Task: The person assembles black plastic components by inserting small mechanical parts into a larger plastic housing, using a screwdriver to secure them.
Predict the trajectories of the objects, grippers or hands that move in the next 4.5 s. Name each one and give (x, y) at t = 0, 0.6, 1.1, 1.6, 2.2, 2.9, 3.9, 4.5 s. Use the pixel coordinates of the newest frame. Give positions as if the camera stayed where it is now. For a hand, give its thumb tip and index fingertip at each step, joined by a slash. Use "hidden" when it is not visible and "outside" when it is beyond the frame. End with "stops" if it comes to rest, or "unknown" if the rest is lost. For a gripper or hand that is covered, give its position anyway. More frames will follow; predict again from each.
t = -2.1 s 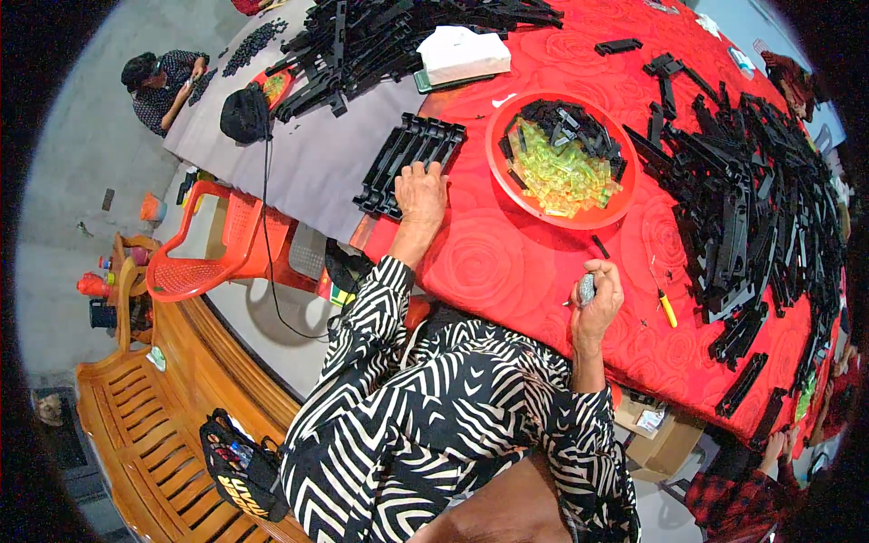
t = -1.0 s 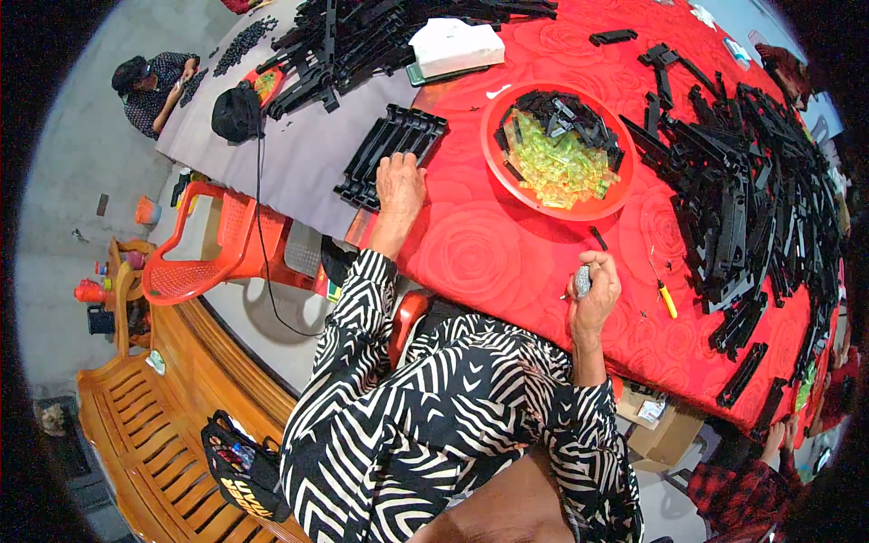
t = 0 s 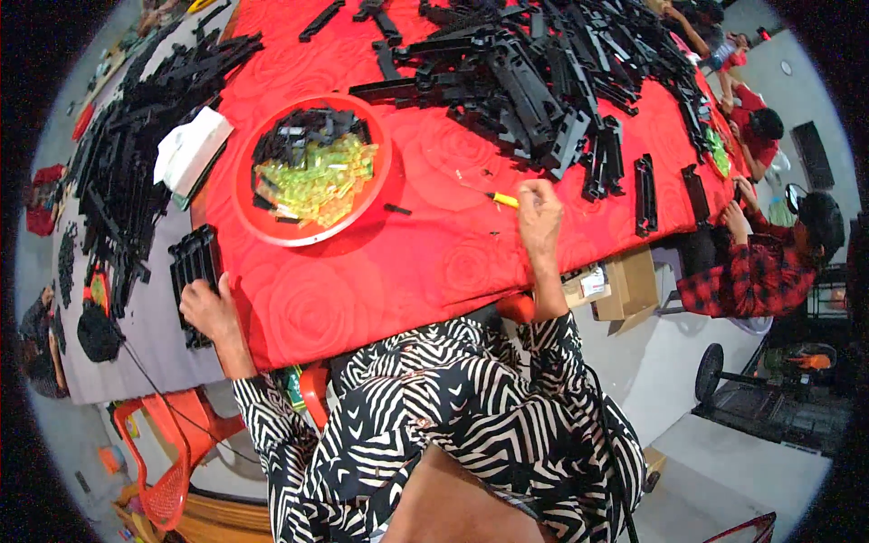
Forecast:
long black plastic housing: (600, 157) (600, 157) (603, 159) (607, 164) (370, 234) (362, 274) (360, 270) (360, 267)
left hand: (221, 273)/(204, 285) (289, 291)/(282, 294) (293, 292)/(287, 295) (295, 289)/(288, 292) (293, 301)/(280, 295) (358, 287)/(339, 265) stops
right hand: (518, 189)/(515, 188) (619, 193)/(628, 197) (586, 187)/(604, 201) (596, 191)/(593, 202) (454, 245)/(451, 224) (435, 237)/(425, 220) (342, 204)/(343, 201) (346, 218)/(340, 211)

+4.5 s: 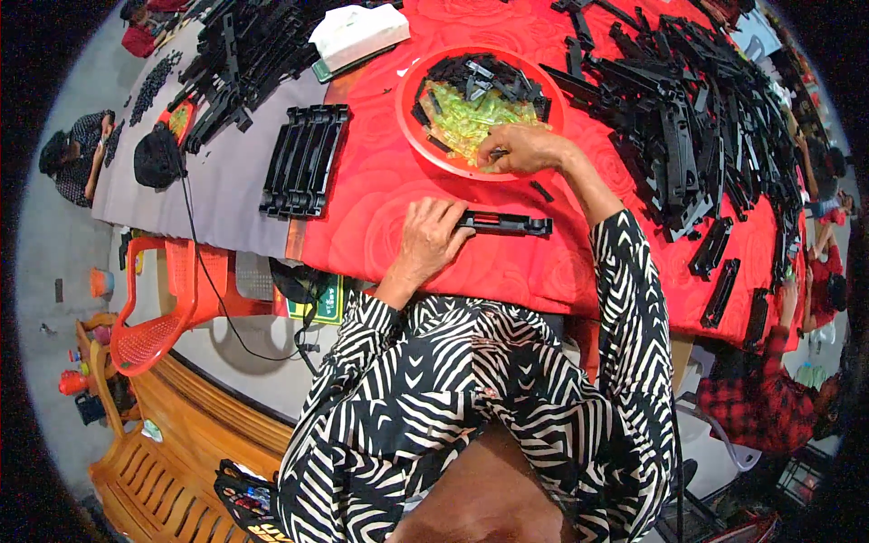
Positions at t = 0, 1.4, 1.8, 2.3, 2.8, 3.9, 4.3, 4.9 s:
gray-handled stubby screwdriver: hidden hidden (554, 212) hidden hidden (533, 222) (522, 218) (505, 212)
left hand: (471, 232)/(464, 204) (467, 197)/(469, 192) (474, 154)/(464, 147) (457, 226)/(456, 210) (475, 238)/(478, 218) (480, 236)/(480, 224) stops
right hand: (492, 172)/(487, 164) (523, 186)/(515, 174) (536, 204)/(535, 196) (505, 222)/(509, 215) (500, 225)/(504, 220) (515, 232)/(509, 216) (506, 234)/(499, 221) (522, 194)/(494, 192)

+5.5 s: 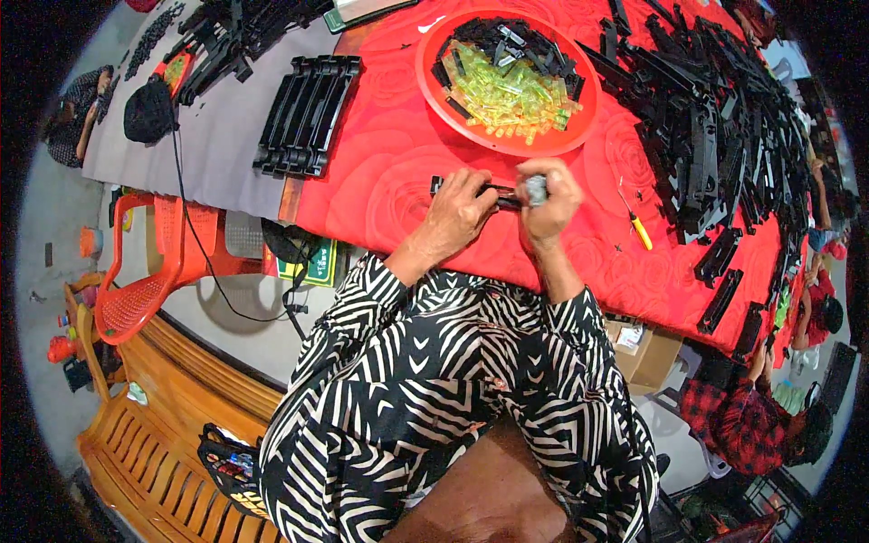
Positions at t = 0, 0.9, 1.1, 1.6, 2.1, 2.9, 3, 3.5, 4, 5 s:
gray-handled stubby screwdriver: (534, 191) (580, 184) (574, 185) (544, 243) (542, 233) (548, 195) (546, 196) (540, 199) (538, 201) (530, 202)
small black plastic strip: (563, 171) (559, 172) (557, 173) (517, 239) (503, 226) (497, 194) (497, 195) (498, 193) (503, 196) (504, 196)
left hand: (492, 208)/(489, 196) (460, 200)/(440, 168) (458, 196)/(441, 169) (506, 239)/(504, 226) (487, 219)/(487, 221) (468, 198)/(469, 182) (472, 202)/(471, 185) (475, 207)/(474, 194) (475, 208)/(489, 196) (466, 209)/(488, 198)
right hand: (552, 172)/(527, 168) (569, 177)/(575, 174) (563, 180)/(572, 179) (531, 244)/(539, 237) (514, 229)/(517, 233) (523, 192)/(534, 201) (522, 193)/(532, 202) (520, 192)/(531, 200) (523, 195)/(534, 204) (513, 196)/(530, 204)

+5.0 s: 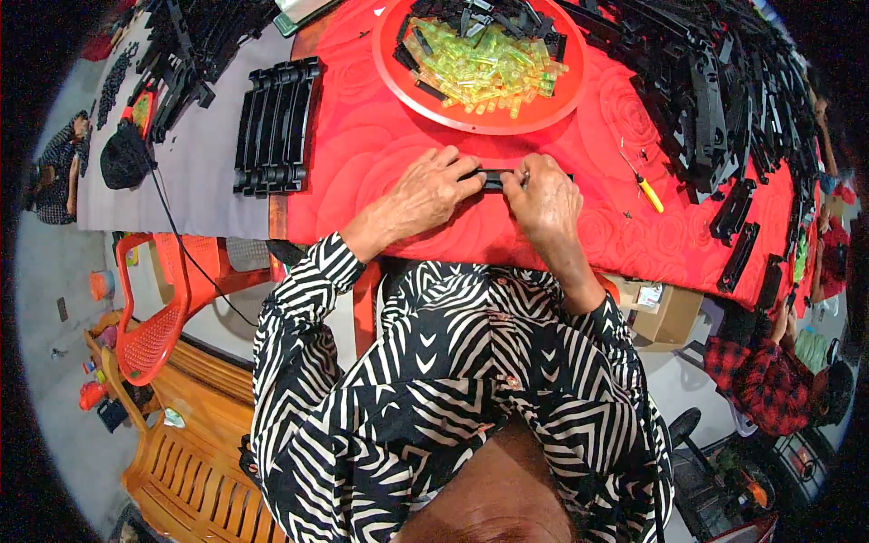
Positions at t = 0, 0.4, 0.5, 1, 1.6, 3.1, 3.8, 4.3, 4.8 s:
gray-handled stubby screwdriver: (524, 178) (522, 174) (523, 173) hidden hidden hidden hidden hidden (548, 164)
small black plastic strip: (494, 178) (488, 178) (482, 177) (484, 177) (489, 173) (504, 173) (512, 175) stops
left hand: (457, 195)/(478, 180) (460, 186)/(469, 176) (457, 176)/(460, 167) (466, 177)/(458, 171) (483, 179)/(459, 169) (492, 175)/(464, 168) (503, 178)/(475, 171) stops
right hand: (505, 175)/(524, 180) (506, 174)/(524, 180) (507, 175)/(525, 179) (505, 174)/(523, 177) (505, 173)/(522, 177) (530, 191)/(521, 170) (536, 197)/(523, 175) (539, 199)/(528, 181) (570, 145)/(545, 134)

